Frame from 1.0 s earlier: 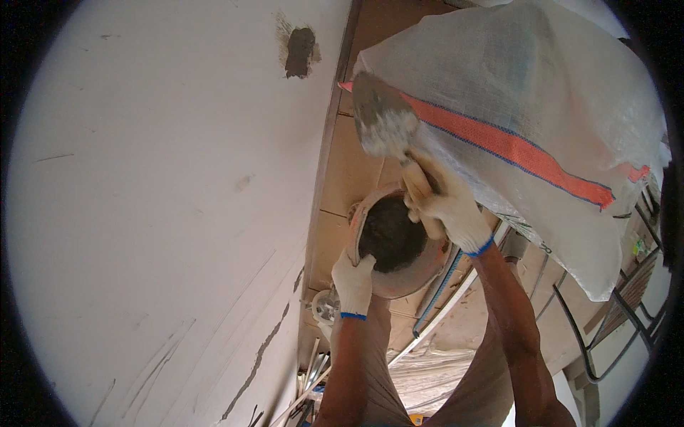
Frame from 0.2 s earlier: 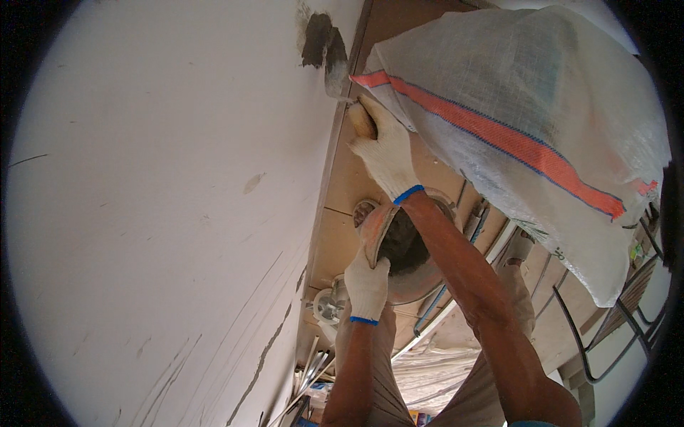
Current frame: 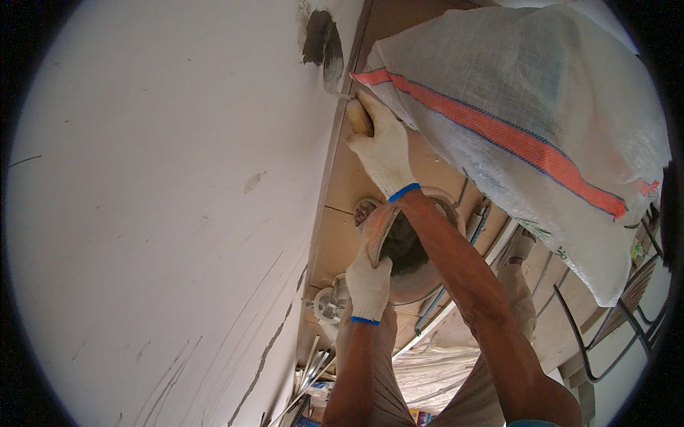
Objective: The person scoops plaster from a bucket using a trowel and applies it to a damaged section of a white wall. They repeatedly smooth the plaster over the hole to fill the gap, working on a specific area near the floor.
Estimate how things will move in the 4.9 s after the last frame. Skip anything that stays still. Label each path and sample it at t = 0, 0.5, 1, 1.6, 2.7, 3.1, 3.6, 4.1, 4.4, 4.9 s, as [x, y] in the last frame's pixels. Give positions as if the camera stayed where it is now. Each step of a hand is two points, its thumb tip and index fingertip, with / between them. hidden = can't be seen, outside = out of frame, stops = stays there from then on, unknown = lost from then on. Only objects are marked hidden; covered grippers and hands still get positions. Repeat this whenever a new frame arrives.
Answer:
steel trowel with wooden handle: [337, 85] [325, 85] [322, 105] [321, 85] [323, 90] [341, 82] [344, 65] [341, 66] [348, 64] [348, 65]
left hand: [386, 260]/[372, 247] [386, 259]/[370, 243] [386, 258]/[370, 240] [386, 257]/[373, 239] [384, 259]/[369, 236] [384, 258]/[368, 240] [384, 258]/[367, 233] [387, 257]/[371, 233] stops
right hand: [351, 133]/[361, 95] [328, 143]/[344, 94] [331, 167]/[344, 116] [326, 144]/[341, 95] [329, 142]/[341, 98] [344, 134]/[362, 91] [366, 97]/[370, 75] [367, 106]/[367, 77] [372, 101]/[372, 74] [374, 107]/[373, 77]

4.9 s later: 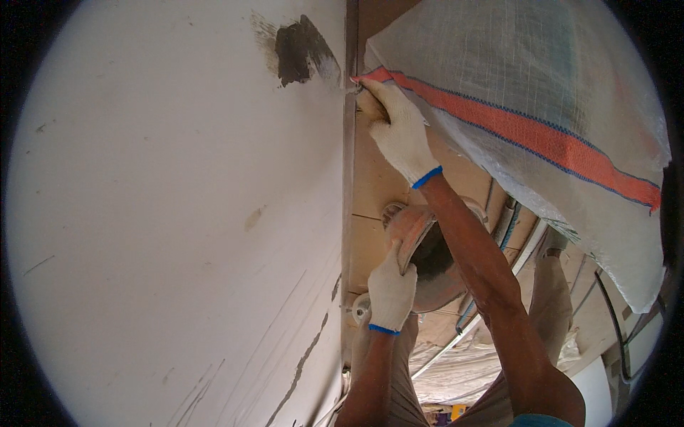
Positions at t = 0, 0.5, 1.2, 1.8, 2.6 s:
steel trowel with wooden handle: [335, 76] [339, 98] [323, 89] [322, 124] [330, 130]
left hand: [410, 266]/[395, 241] [410, 266]/[396, 241] [414, 271]/[404, 244] [418, 270]/[407, 245] [422, 267]/[414, 268]
right hand: [372, 115]/[363, 83] [387, 133]/[372, 96] [356, 128]/[359, 93] [349, 174]/[349, 129] [351, 184]/[357, 140]

